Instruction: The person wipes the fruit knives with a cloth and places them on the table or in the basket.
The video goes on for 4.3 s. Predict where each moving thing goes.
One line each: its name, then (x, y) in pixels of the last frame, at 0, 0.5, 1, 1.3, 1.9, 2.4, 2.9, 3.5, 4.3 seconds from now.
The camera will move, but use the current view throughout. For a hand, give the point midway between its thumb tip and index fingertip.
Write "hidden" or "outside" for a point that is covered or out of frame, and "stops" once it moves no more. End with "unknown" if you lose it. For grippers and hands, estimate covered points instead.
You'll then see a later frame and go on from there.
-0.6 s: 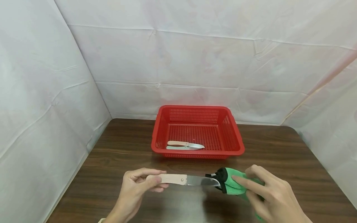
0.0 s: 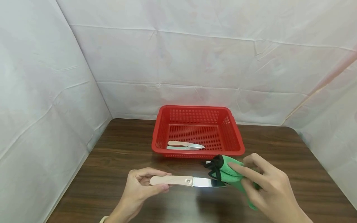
fruit knife with pale pink handle: (188, 181) (191, 180) (190, 182) (183, 182) (182, 181) (189, 181) (188, 181) (178, 184) (182, 182)
green cloth with black trim: (232, 173) (215, 180) (218, 184) (222, 184) (226, 179) (217, 177) (213, 182) (221, 185) (220, 179)
left hand: (165, 183) (172, 181) (169, 183) (161, 184) (159, 184) (167, 183) (166, 184) (154, 188) (159, 187)
right hand: (240, 172) (218, 182) (216, 190) (223, 190) (229, 184) (219, 181) (214, 188) (222, 190) (223, 183)

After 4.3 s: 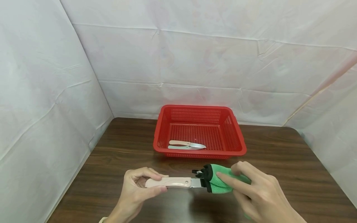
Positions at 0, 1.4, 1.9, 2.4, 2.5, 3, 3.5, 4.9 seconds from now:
fruit knife with pale pink handle: (184, 182) (179, 183) (181, 182) (191, 181) (191, 180) (188, 182) (178, 179) (189, 134)
green cloth with black trim: (222, 179) hidden hidden hidden (215, 179) (217, 183) (224, 182) (248, 164)
left hand: (161, 186) (154, 188) (157, 186) (168, 184) (169, 183) (164, 185) (152, 182) (178, 134)

